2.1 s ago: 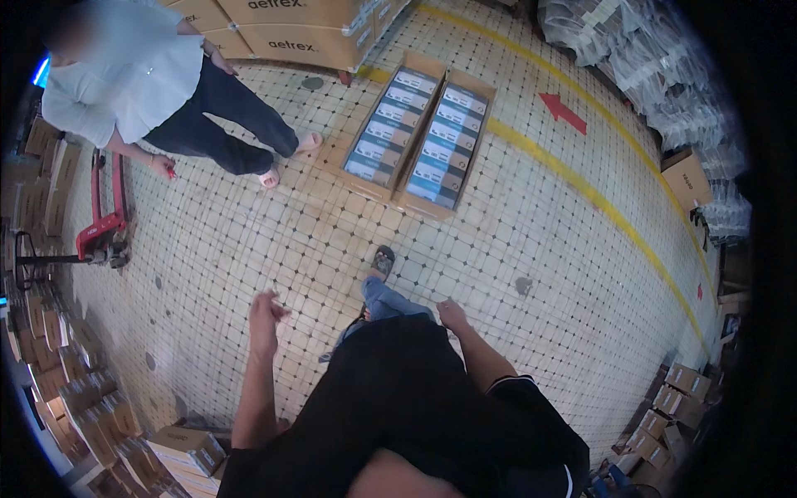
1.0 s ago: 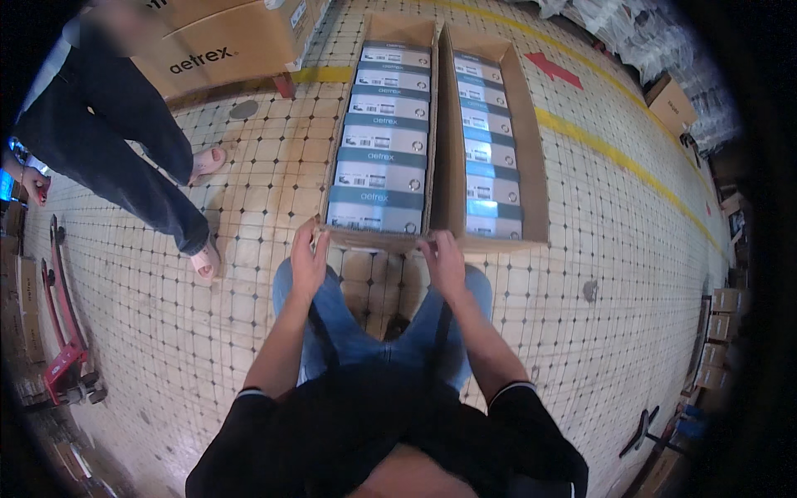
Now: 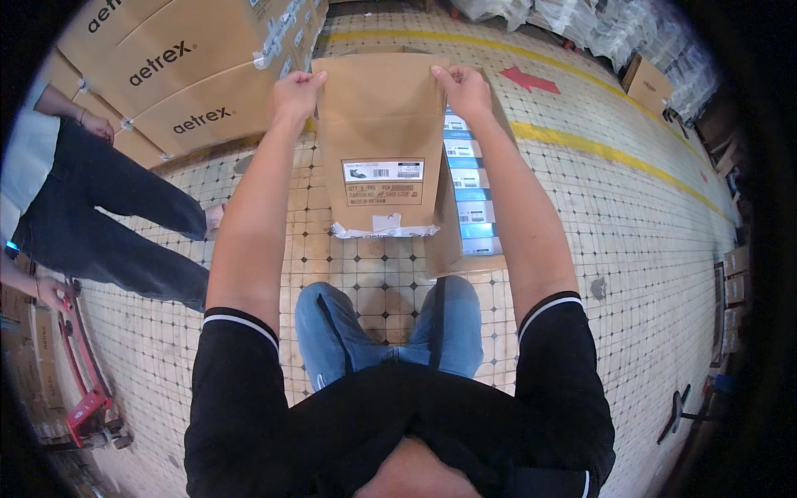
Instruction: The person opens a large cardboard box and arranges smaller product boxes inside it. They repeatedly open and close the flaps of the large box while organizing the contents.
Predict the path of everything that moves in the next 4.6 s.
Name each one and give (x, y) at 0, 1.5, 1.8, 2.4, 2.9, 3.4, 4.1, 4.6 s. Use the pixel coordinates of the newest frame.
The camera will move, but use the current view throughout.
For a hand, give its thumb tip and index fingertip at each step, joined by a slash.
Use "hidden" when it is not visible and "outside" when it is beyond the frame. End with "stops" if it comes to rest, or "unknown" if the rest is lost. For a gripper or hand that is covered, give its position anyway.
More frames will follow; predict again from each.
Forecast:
open cardboard carton of shoe boxes: (381, 143) (380, 136) (381, 135) (381, 135) (381, 141) (389, 180) (386, 194) (384, 183)
left hand: (326, 74)/(316, 83) (324, 65)/(311, 82) (325, 63)/(312, 80) (325, 63)/(315, 83) (323, 74)/(315, 95) (323, 238)/(321, 236) (346, 243)/(336, 234) (349, 245)/(338, 230)
right hand: (432, 69)/(445, 79) (430, 59)/(443, 70) (431, 58)/(445, 70) (430, 57)/(444, 69) (430, 69)/(445, 82) (438, 219)/(458, 202) (437, 254)/(443, 224) (438, 253)/(443, 223)

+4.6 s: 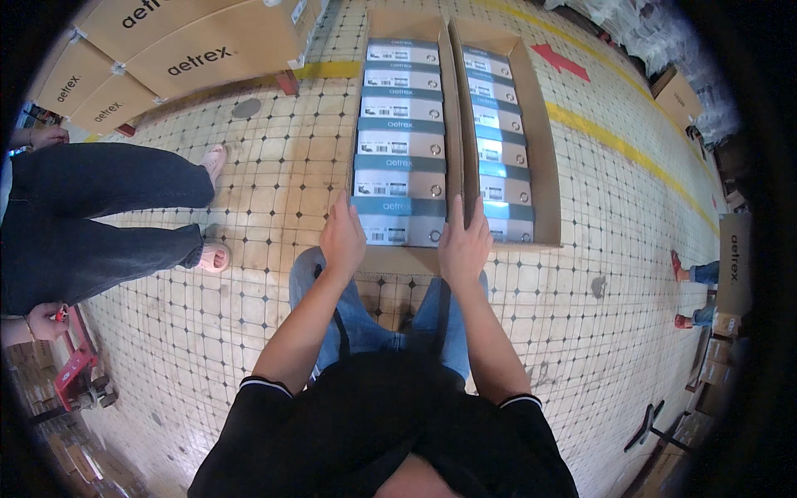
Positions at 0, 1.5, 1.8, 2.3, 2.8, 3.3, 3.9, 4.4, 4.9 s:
open cardboard carton of shoe boxes: (502, 137) (502, 137) (502, 137) (502, 137) (502, 137) (576, 186) (575, 175) (566, 173) (593, 196)
left hand: (353, 208)/(341, 190) (354, 211)/(343, 191) (354, 211)/(343, 192) (349, 213)/(339, 194) (339, 211)/(330, 189) (476, 244)/(472, 229) (510, 128)/(494, 105) (510, 129)/(498, 103) (492, 230)/(475, 221)
right hand: (451, 229)/(461, 198) (445, 230)/(461, 199) (445, 230)/(461, 198) (445, 230)/(460, 198) (482, 241)/(496, 215) (528, 245)/(533, 238) (569, 137)/(572, 133) (569, 139)/(573, 134) (545, 215)/(552, 206)

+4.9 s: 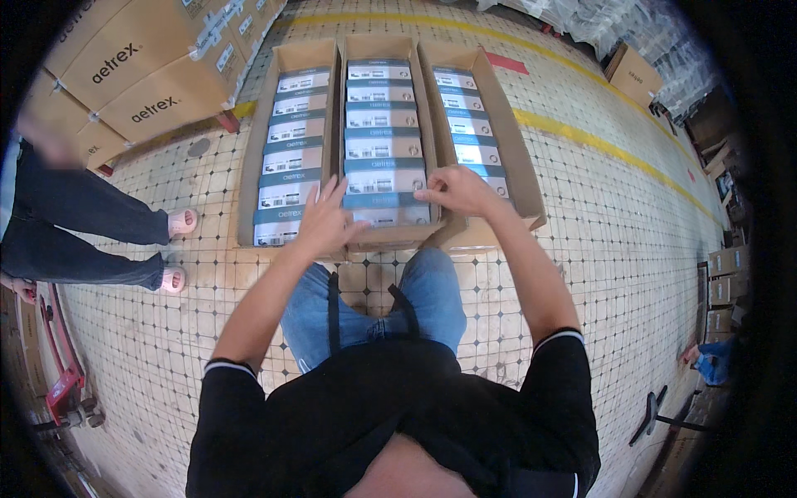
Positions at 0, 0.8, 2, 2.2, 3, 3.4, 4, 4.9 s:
left hand: (364, 218)/(351, 214) (367, 257)/(353, 201) (363, 243)/(354, 211) (362, 239)/(353, 210) (360, 231)/(353, 214) (360, 230)/(353, 214) (355, 230)/(352, 223) (480, 244)/(472, 223)
right hand: (421, 195)/(438, 187) (439, 194)/(443, 161) (439, 201)/(445, 167) (439, 199)/(444, 165) (440, 199)/(444, 166) (440, 199)/(444, 165) (440, 203)/(444, 169) (522, 212)/(526, 189)

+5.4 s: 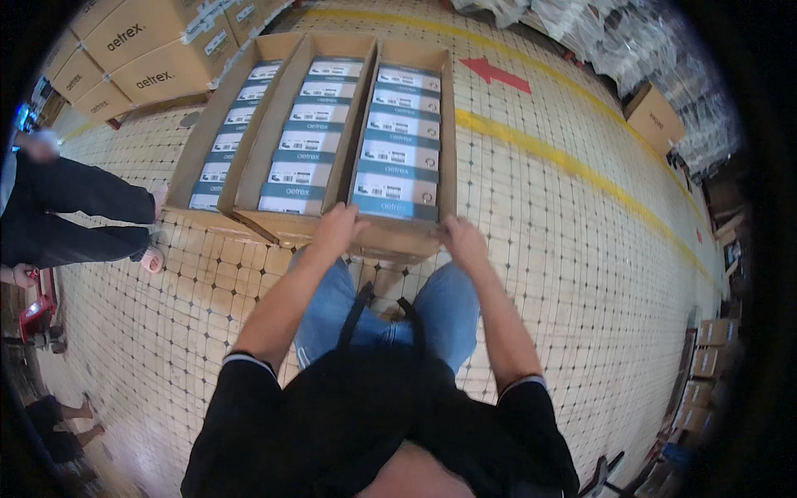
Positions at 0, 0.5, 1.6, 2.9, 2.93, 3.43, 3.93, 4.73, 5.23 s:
left hand: (367, 225)/(353, 216) (371, 127)/(350, 119) (373, 206)/(357, 186) unknown
right hand: (434, 235)/(446, 226) (450, 138)/(468, 136) (424, 201)/(442, 186) (414, 255)/(432, 233) (414, 254)/(432, 233) (415, 251)/(430, 236) stops

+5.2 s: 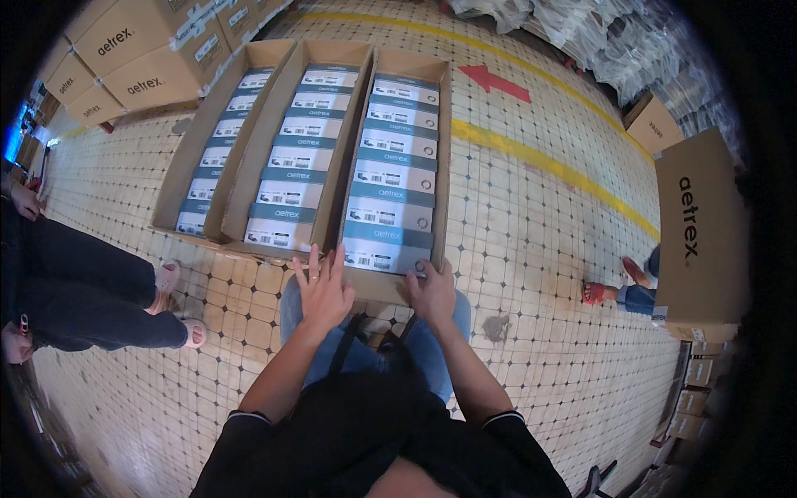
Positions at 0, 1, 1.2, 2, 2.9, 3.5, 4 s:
open cardboard carton of shoe boxes: (700, 237) (700, 237) (700, 237) (494, 172) (499, 201) (549, 235) (527, 217)
left hand: (347, 284)/(337, 246) (344, 232)/(338, 211) (343, 230)/(339, 211) (341, 231)/(340, 214) (418, 280)/(412, 264) (451, 285)/(436, 278) (491, 169)/(465, 165)

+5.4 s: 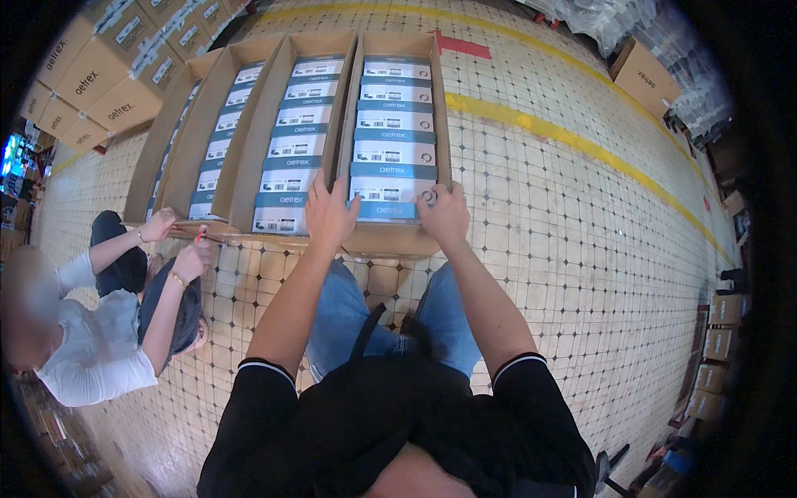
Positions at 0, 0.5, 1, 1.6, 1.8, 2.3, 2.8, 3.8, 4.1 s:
left hand: (356, 201)/(342, 177) (343, 237)/(337, 202) (354, 255)/(338, 220) (346, 229)/(338, 205) (339, 210)/(330, 185) (337, 214)/(325, 193) (346, 236)/(339, 215) (358, 269)/(356, 250) (366, 269)/(365, 251)
right hand: (421, 198)/(435, 192) (414, 238)/(432, 215) (412, 261)/(429, 236) (422, 224)/(431, 203) (422, 205)/(434, 186) (421, 208)/(430, 195) (422, 207)/(431, 196) (406, 203)/(416, 193) (400, 203)/(411, 193)

